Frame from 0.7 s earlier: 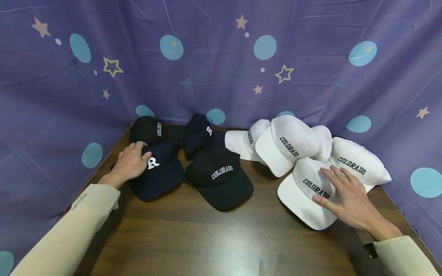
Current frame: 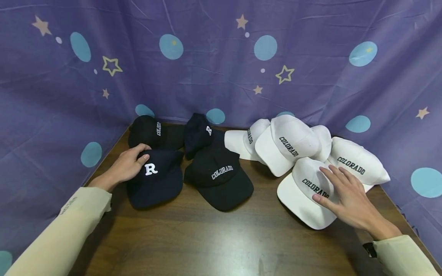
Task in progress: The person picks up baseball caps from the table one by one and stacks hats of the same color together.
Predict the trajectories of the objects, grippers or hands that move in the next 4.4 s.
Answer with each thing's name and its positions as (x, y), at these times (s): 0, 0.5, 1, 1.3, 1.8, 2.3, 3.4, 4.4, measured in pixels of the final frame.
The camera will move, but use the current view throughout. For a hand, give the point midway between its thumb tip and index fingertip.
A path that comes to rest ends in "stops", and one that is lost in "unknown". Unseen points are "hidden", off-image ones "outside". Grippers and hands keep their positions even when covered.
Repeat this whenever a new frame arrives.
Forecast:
navy cap with white R: (154, 177) (153, 185) (156, 191) (157, 196) (162, 201) (154, 185) stops
left hand: (145, 152) (146, 159) (150, 165) (155, 169) (161, 174) (163, 173) (182, 163) (204, 160)

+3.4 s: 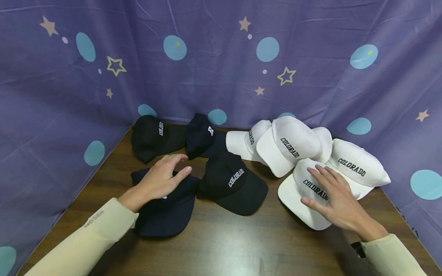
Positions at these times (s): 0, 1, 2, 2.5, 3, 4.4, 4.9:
black Colorado cap: (232, 182) (232, 182) (234, 183) (235, 188) (238, 195) (238, 199) (238, 199)
left hand: (184, 162) (206, 159) (210, 162) (219, 162) (229, 164) (233, 164) (234, 163)
right hand: (301, 184) (294, 186) (292, 187) unknown

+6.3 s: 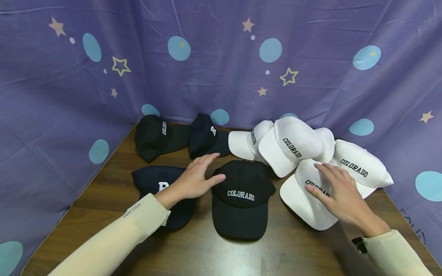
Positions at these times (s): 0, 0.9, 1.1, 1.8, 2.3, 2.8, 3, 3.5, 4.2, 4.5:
white Colorado cap: (314, 193) (314, 193) (314, 193) (317, 195) (318, 196) (320, 200) (319, 204) (322, 207) (321, 209) (319, 211)
right hand: (306, 176) (326, 167) (329, 167) (330, 172) (333, 172) (329, 171) (327, 172) (323, 173) (319, 174) (320, 170)

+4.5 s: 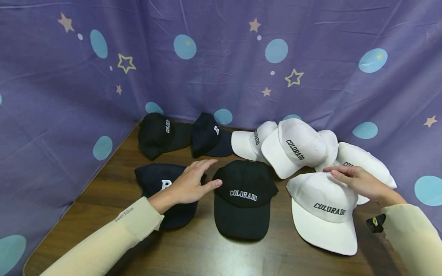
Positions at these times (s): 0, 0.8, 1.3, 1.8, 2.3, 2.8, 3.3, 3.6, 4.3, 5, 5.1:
left hand: (214, 170) (213, 169) (213, 168) (209, 161) (198, 151) (186, 143) (172, 133) (163, 128) (146, 129) (140, 138) (139, 137)
right hand: (323, 172) (322, 167) (314, 172) (305, 178) (300, 182) (298, 184) stops

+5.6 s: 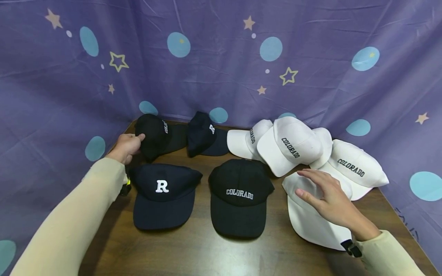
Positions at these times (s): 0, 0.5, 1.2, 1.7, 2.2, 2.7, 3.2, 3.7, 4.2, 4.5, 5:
black Colorado cap: (159, 136) (157, 136) (151, 134) (147, 126) (158, 121) (179, 125) (201, 134) (223, 146) (235, 157) (240, 165) (241, 177)
left hand: (139, 138) (137, 130) (132, 116) (128, 109) (136, 101) (155, 102) (178, 108) (201, 116) (214, 127) (222, 136) (228, 145)

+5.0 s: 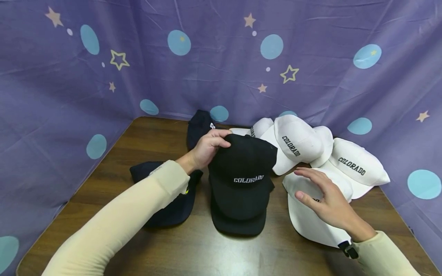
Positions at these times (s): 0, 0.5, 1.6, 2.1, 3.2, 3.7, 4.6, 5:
black Colorado cap: (242, 175) (241, 187) (242, 196) stops
navy cap with white R: (200, 125) (200, 125) (200, 125) (200, 125) (200, 125) (208, 133) stops
left hand: (228, 143) (231, 155) (232, 158) (225, 153) (191, 125) (189, 126) (191, 120) (195, 112)

